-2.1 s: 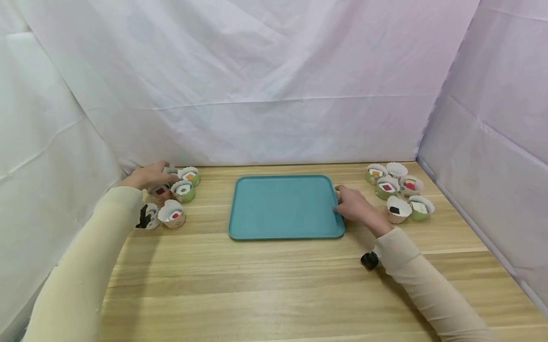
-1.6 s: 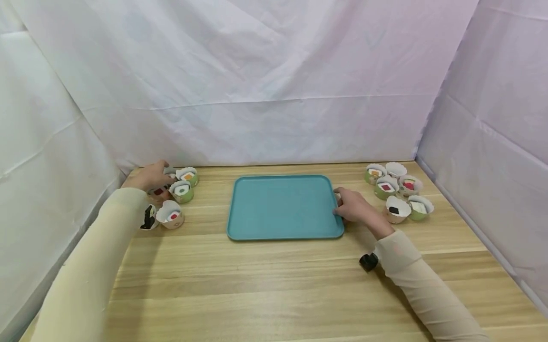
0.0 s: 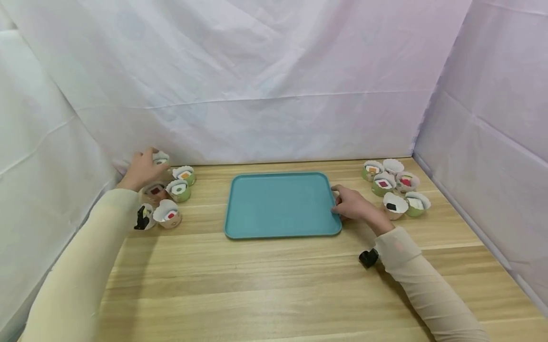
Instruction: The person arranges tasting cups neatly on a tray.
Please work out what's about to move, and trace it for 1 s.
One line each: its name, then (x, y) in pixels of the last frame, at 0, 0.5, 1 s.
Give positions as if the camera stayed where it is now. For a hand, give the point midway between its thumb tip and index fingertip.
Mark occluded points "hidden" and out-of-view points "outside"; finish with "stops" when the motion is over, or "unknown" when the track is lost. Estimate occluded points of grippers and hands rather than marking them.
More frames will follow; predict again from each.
green paper cup with cucumber sushi: (160, 161) (165, 152) (182, 148)
left hand: (161, 157) (167, 147) (185, 143)

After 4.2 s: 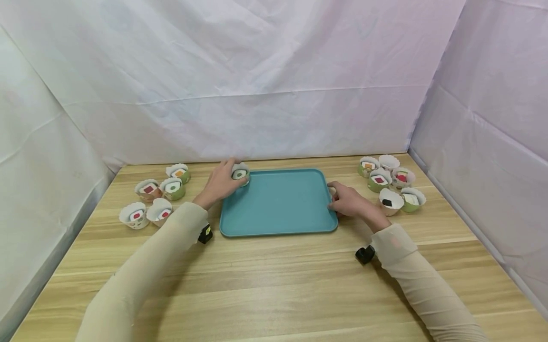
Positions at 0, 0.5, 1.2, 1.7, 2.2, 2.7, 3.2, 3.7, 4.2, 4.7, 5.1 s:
left hand: (244, 169) (242, 170) (241, 171) (242, 171) (241, 171) (241, 171) (236, 161) (221, 156) (200, 155) (178, 152) (175, 157)

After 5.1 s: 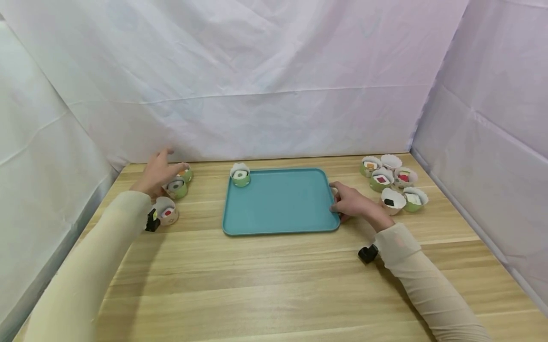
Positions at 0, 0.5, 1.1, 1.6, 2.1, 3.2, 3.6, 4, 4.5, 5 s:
green paper cup with orange-centered sushi: (184, 174) (184, 174) (182, 172) (183, 172) (184, 172) (194, 165) (205, 164) (217, 163) (230, 160) (242, 161)
left hand: (178, 155) (182, 162) (185, 167) (185, 169) (185, 168) (197, 161) (208, 159) (220, 157) (235, 155) (247, 155)

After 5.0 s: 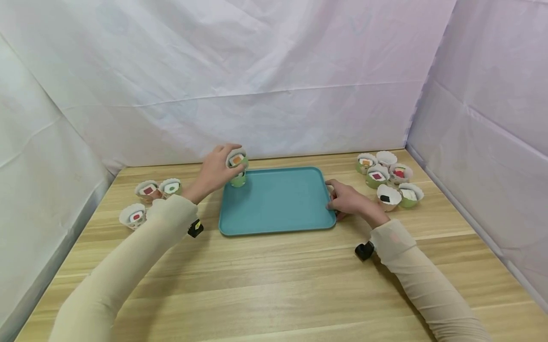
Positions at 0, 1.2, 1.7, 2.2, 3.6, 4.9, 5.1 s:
green paper cup with orange-centered sushi: (236, 161) (256, 167) (257, 172) stops
left hand: (242, 155) (262, 164) (263, 169) (262, 172) (257, 163) (201, 168) (187, 164)

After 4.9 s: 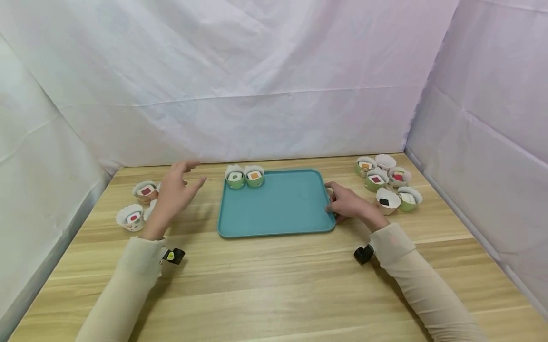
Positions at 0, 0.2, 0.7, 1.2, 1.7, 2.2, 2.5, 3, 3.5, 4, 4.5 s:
pink paper cup with dark red sushi: (146, 191) (146, 191) (146, 191) (146, 191) (146, 191) (146, 191) (146, 192) (145, 192) (146, 191) (140, 187) (138, 176)
left hand: (201, 169) (187, 165) (149, 164) (139, 176) (144, 183) (143, 184) (143, 185) (145, 187) (146, 186) (138, 181) (138, 169)

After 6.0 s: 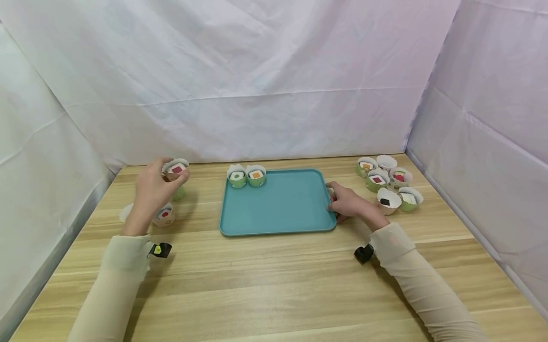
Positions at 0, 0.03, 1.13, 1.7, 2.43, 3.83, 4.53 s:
pink paper cup with dark red sushi: (176, 170) (177, 170) (218, 182) (240, 184) (261, 184) (277, 179) (276, 176)
left hand: (177, 166) (178, 167) (222, 178) (245, 181) (266, 180) (280, 178) (280, 174)

